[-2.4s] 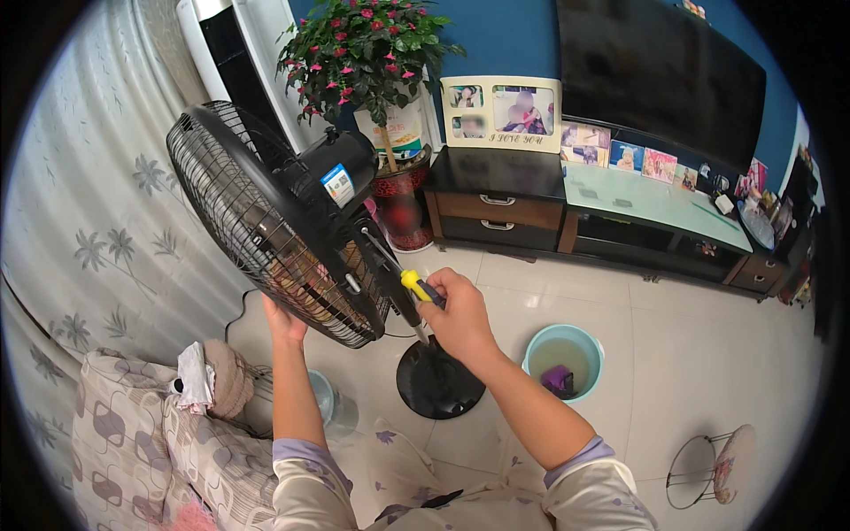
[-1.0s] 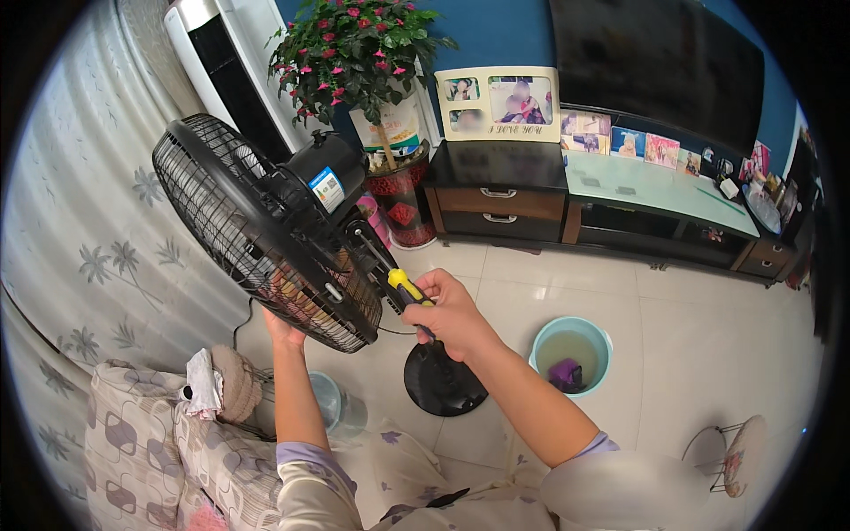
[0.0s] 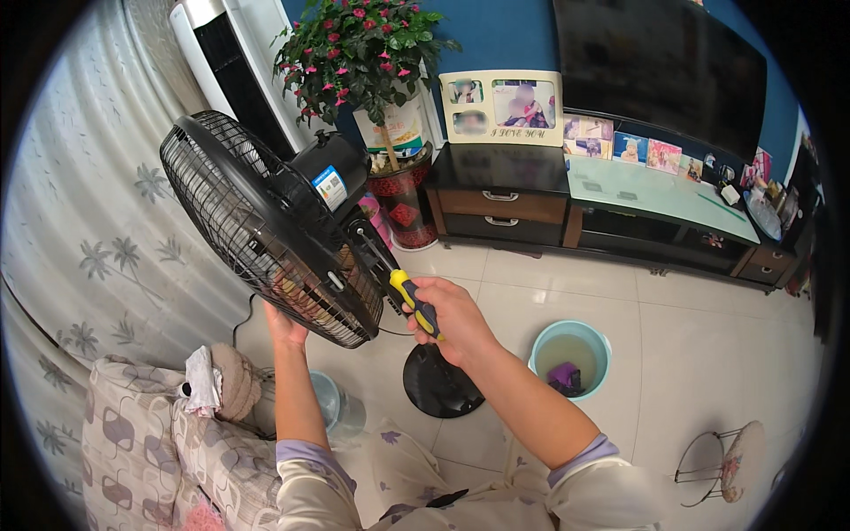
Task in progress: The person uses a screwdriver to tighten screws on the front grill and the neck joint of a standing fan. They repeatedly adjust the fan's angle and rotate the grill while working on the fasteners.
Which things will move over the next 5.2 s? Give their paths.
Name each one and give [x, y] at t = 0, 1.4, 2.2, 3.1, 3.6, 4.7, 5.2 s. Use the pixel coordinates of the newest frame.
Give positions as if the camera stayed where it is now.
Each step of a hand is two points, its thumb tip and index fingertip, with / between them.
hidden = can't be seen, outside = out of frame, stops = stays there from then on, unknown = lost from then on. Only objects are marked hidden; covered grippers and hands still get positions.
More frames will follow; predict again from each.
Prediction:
black standing fan: [297, 218] [306, 205] [290, 239] [281, 238] stops
yellow and dark blue screwdriver: [400, 279] [439, 296] [420, 284] [407, 287] stops
left hand: [262, 285]/[288, 269] [281, 292]/[307, 268] [394, 261]/[355, 256] [368, 261]/[361, 253] [371, 259]/[360, 253] [377, 275]/[363, 249] [373, 277]/[365, 248]
right hand: [414, 300]/[411, 285] [427, 296]/[423, 273] [442, 309]/[437, 280] [428, 317]/[418, 286] [424, 317]/[415, 286] [423, 321]/[415, 289] [425, 326]/[416, 293]

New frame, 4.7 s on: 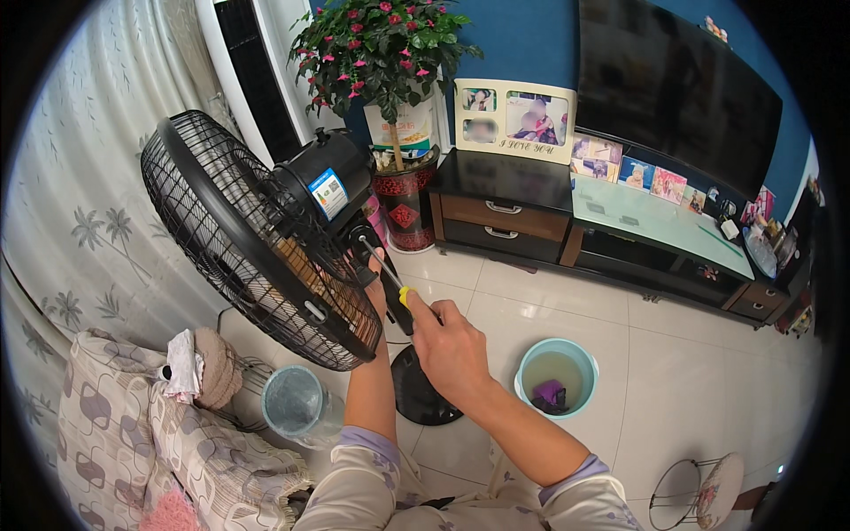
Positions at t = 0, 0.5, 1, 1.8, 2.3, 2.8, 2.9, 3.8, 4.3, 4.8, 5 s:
black standing fan: [283, 223] [282, 223] [284, 221] [295, 219] [295, 218] [297, 217] [298, 217] [300, 216] [301, 216] [329, 204] [338, 203]
yellow and dark blue screwdriver: [405, 295] [407, 299] [400, 291] [411, 291] [413, 286] [404, 293] [404, 292] [409, 292] [409, 291] [425, 291] [445, 298]
left hand: [374, 275]/[363, 247] [370, 278]/[365, 247] [377, 257]/[359, 242] [386, 249]/[365, 251] [383, 251]/[365, 251] [384, 256]/[367, 252] [384, 254]/[367, 251] [379, 256]/[365, 248] [380, 256]/[367, 245] [399, 259]/[394, 245] [415, 271]/[393, 247]
right hand: [421, 329]/[417, 295] [421, 334]/[416, 299] [416, 324]/[413, 288] [425, 316]/[431, 301] [429, 321]/[410, 282] [420, 320]/[412, 284] [420, 319]/[414, 283] [418, 311]/[414, 278] [416, 310]/[413, 279] [434, 312]/[430, 282] [454, 320]/[452, 289]

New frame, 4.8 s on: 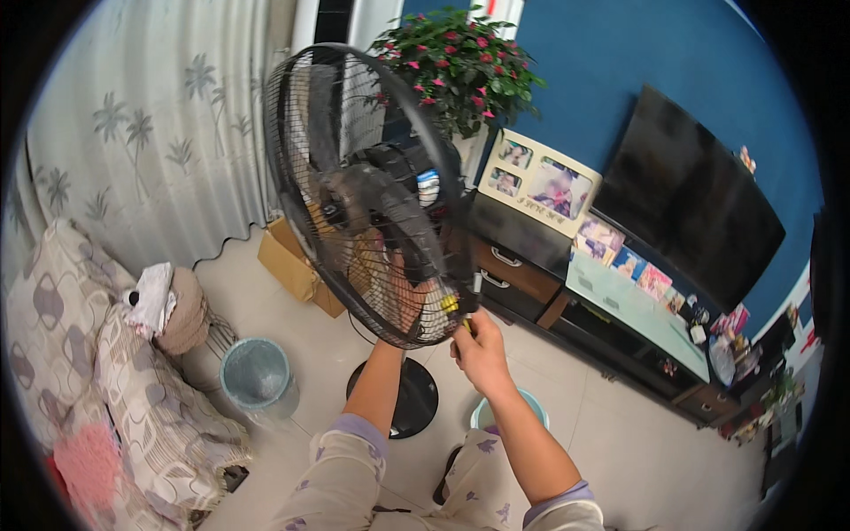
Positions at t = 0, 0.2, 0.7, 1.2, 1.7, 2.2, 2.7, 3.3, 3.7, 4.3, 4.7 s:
black standing fan: [372, 196] [384, 199] [404, 191] [434, 181] [441, 184] [443, 178] [411, 194] [400, 191] [395, 186] [385, 191] [386, 186]
yellow and dark blue screwdriver: [450, 304] [464, 316] [403, 405] [331, 385] [325, 382] [327, 384] [322, 376] [322, 395] [338, 397] [321, 337] [319, 309]
left hand: [418, 270]/[416, 256] [433, 285]/[416, 258] [402, 386]/[413, 390] [322, 362]/[332, 372] [321, 360]/[330, 369] [319, 360]/[328, 371] [318, 353]/[320, 341] [317, 365]/[324, 357] [333, 368]/[347, 367] [329, 300]/[317, 277] [333, 265]/[314, 239]
right hand: [453, 325]/[455, 298] [468, 337]/[471, 310] [406, 418]/[407, 414] [436, 299]/[449, 281] [451, 267]/[451, 260] [445, 248]/[441, 241] [493, 259]/[465, 251] [497, 273]/[469, 271] [476, 295]/[471, 284] [508, 240]/[507, 234] [509, 234]/[506, 233]

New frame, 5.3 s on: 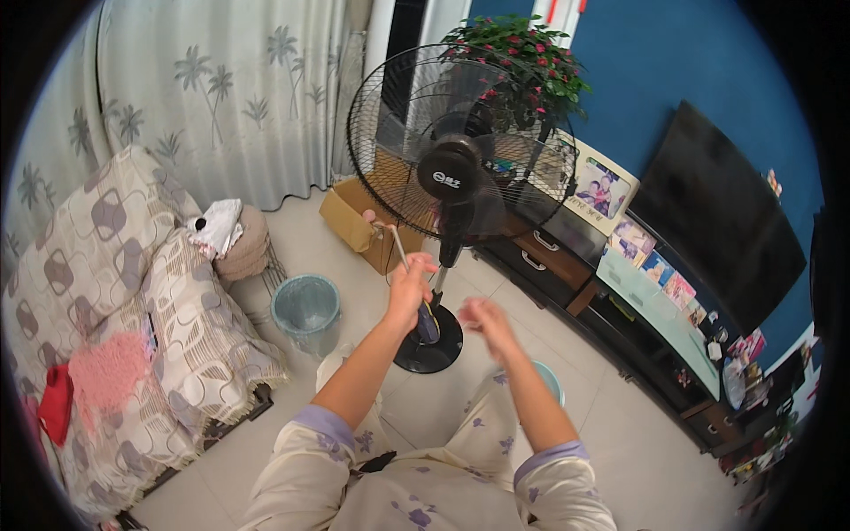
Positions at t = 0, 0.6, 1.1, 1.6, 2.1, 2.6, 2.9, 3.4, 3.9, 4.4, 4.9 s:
black standing fan: [460, 151] [460, 151] [462, 151] [456, 147] [455, 151] [455, 151] [426, 150] [412, 149] [398, 154] [385, 158] [404, 157]
yellow and dark blue screwdriver: [414, 285] [466, 320] [508, 324] [515, 326] [491, 326] [484, 326] [494, 327] [478, 328] [476, 335] [479, 339] [469, 334]
left hand: [417, 255]/[426, 258] [469, 289]/[465, 286] [462, 208]/[415, 176] [456, 195]/[398, 160] [415, 257]/[373, 234] [435, 281]/[403, 259] [447, 263]/[424, 243] [453, 232]/[447, 212] [454, 250]/[449, 220] [452, 250]/[443, 224] [453, 336]/[452, 324]
right hand: [475, 299]/[467, 301] [450, 345]/[453, 342] [487, 340]/[491, 341] [494, 338]/[500, 340] [475, 338]/[482, 340] [470, 340]/[476, 342] [479, 341]/[484, 343] [467, 345]/[473, 345] [465, 351]/[471, 353] [469, 356]/[475, 356] [458, 351]/[463, 350]

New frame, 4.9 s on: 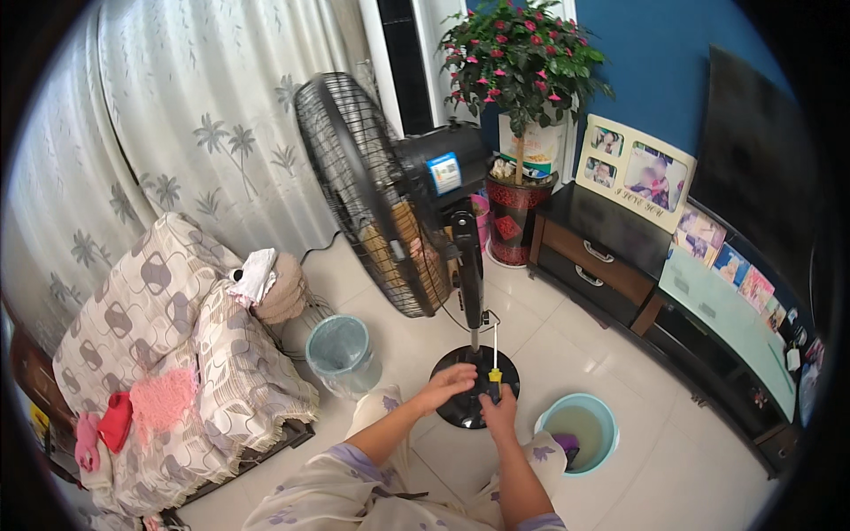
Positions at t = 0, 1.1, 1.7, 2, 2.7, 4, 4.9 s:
black standing fan: [398, 190] [501, 176] [497, 172] [497, 164] [473, 173] [456, 173] [474, 170]
yellow and dark blue screwdriver: [495, 376] [389, 352] [392, 346] [388, 344] [401, 348] [544, 366] [552, 312]
left hand: [469, 381]/[473, 367] [392, 352]/[396, 357] [395, 348]/[401, 355] [392, 345]/[397, 352] [403, 350]/[412, 355] [396, 219]/[371, 189] [394, 205]/[360, 178]
right hand: [481, 395]/[488, 393] [557, 271]/[543, 261] [559, 271]/[543, 257] [563, 262]/[549, 250] [432, 397]/[439, 382] [501, 380]/[510, 382] [506, 302]/[522, 313]

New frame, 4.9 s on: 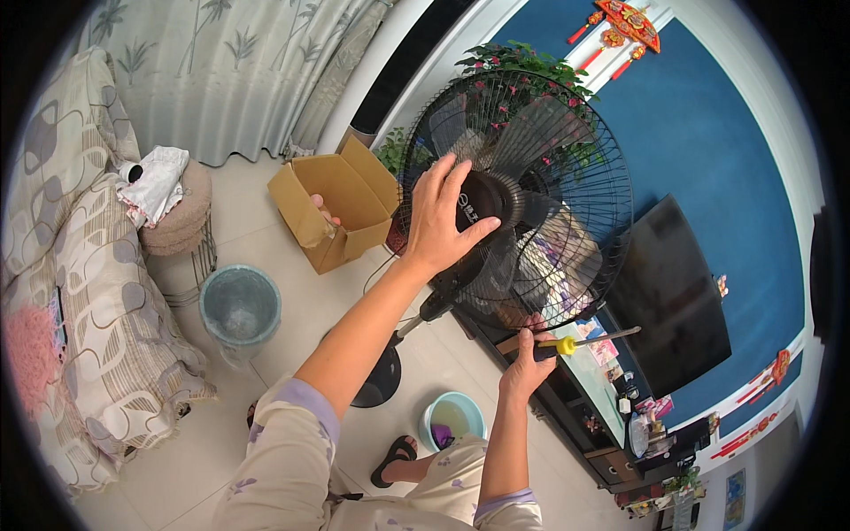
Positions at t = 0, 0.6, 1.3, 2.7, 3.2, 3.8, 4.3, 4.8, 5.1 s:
black standing fan: [507, 202] [503, 200] [499, 199] [466, 185] [525, 213] [518, 209] [524, 213] [426, 164] [427, 167]
yellow and dark blue screwdriver: [566, 346] [561, 349] [553, 344] [510, 375] [489, 345] [481, 332] [473, 307] [475, 295] [488, 296]
left hand: [488, 218]/[463, 167] [485, 254]/[494, 221] [479, 251]/[447, 205] [438, 188]/[410, 155] [602, 191]/[611, 137] [602, 159]/[590, 140] [618, 159]/[592, 134] [362, 187]/[353, 189] [379, 212]/[400, 222]
right hand: [527, 329]/[534, 340] [526, 328]/[532, 340] [520, 330]/[524, 339] [489, 380]/[497, 384] [475, 359]/[480, 367] [469, 349]/[475, 355] [466, 327]/[468, 329] [469, 318]/[477, 312] [479, 320]/[493, 308]

